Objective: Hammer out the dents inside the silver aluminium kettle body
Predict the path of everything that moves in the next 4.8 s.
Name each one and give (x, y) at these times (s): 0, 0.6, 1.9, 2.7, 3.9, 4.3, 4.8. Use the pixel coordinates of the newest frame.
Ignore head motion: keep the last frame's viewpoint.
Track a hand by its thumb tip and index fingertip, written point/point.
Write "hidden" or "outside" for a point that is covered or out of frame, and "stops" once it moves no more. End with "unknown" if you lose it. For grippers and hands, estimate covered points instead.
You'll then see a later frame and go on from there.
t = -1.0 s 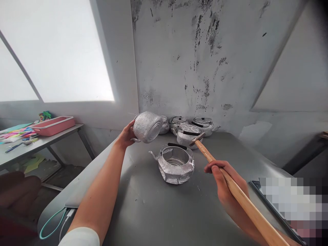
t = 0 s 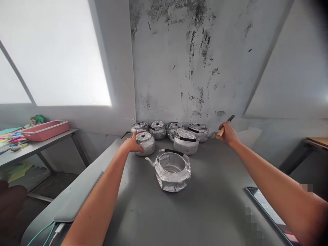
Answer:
wooden-handled hammer: (223, 130) (216, 131) (205, 193) (202, 203) (192, 208) (198, 209) (199, 207)
left hand: (145, 153)/(136, 133) (144, 138)/(135, 132) (172, 153)/(171, 152) (185, 172)/(185, 158) (190, 169)/(186, 155) (189, 170)/(187, 152) (188, 170)/(186, 152)
right hand: (214, 128)/(216, 125) (208, 130)/(211, 128) (199, 192)/(192, 195) (184, 189)/(184, 196) (179, 201)/(177, 195) (183, 192)/(175, 182) (185, 191)/(176, 182)

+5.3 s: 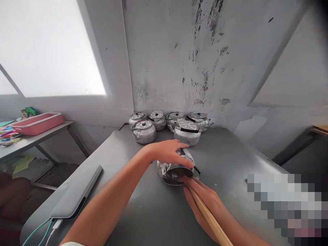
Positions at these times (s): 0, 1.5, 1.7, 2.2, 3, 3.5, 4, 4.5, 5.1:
wooden-handled hammer: (201, 206) (207, 211) (204, 213) (202, 213) (206, 212) (191, 214) (200, 211) stops
left hand: (193, 166)/(190, 146) (190, 173)/(194, 158) (195, 175)/(196, 161) (192, 171)/(194, 160) (192, 169)/(193, 158) (192, 175)/(199, 163) (198, 173)/(198, 163) (196, 173)/(198, 164) (194, 173)/(198, 164)
right hand: (186, 187)/(177, 179) (189, 189)/(182, 192) (186, 192)/(178, 193) (186, 191)/(177, 191) (185, 191)/(178, 193) (191, 196)/(185, 200) (190, 200)/(183, 185) (188, 183)/(181, 191) (186, 182)/(184, 193)

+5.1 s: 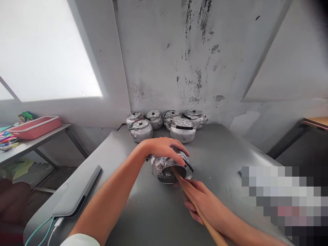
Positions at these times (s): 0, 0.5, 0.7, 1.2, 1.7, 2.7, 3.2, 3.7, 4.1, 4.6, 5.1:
right hand: (180, 176)/(179, 187) (179, 175)/(178, 188) (180, 175)/(179, 189) (179, 177)/(181, 191) (180, 175)/(179, 192) (179, 180)/(180, 194) stops

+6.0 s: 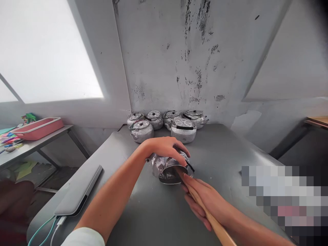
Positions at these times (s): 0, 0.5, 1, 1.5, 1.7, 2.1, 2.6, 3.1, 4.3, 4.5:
wooden-handled hammer: (201, 204) (199, 203) (201, 205) (204, 203) (201, 200) (191, 203) (198, 202) (194, 204) (198, 203) (199, 204)
right hand: (181, 173)/(183, 192) (182, 173)/(184, 192) (180, 174)/(184, 192) (182, 181)/(185, 191) (188, 194)/(184, 186) (186, 193)/(179, 190) (178, 184)/(176, 191) (180, 188)/(171, 173) (182, 184)/(172, 170) (183, 183)/(173, 169)

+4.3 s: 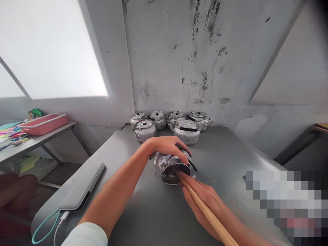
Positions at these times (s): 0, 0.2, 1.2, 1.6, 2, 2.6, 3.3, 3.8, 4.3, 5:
right hand: (186, 186)/(176, 171) (186, 185)/(177, 171) (186, 189)/(175, 174) (185, 189)/(174, 174) (186, 185)/(176, 171) (187, 185)/(177, 170) (186, 187)/(177, 174) (187, 188)/(176, 176) (186, 192)/(181, 190) (183, 192)/(186, 195)

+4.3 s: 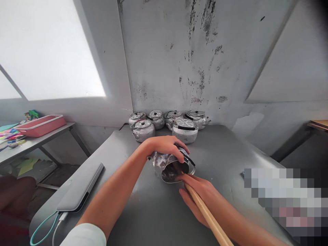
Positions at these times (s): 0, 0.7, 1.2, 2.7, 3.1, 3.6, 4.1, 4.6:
right hand: (183, 190)/(179, 188) (181, 190)/(183, 192) (180, 186)/(183, 192) (180, 181)/(183, 192) (180, 179)/(184, 191) (182, 183)/(183, 193) (179, 184)/(182, 196) (179, 182)/(183, 194)

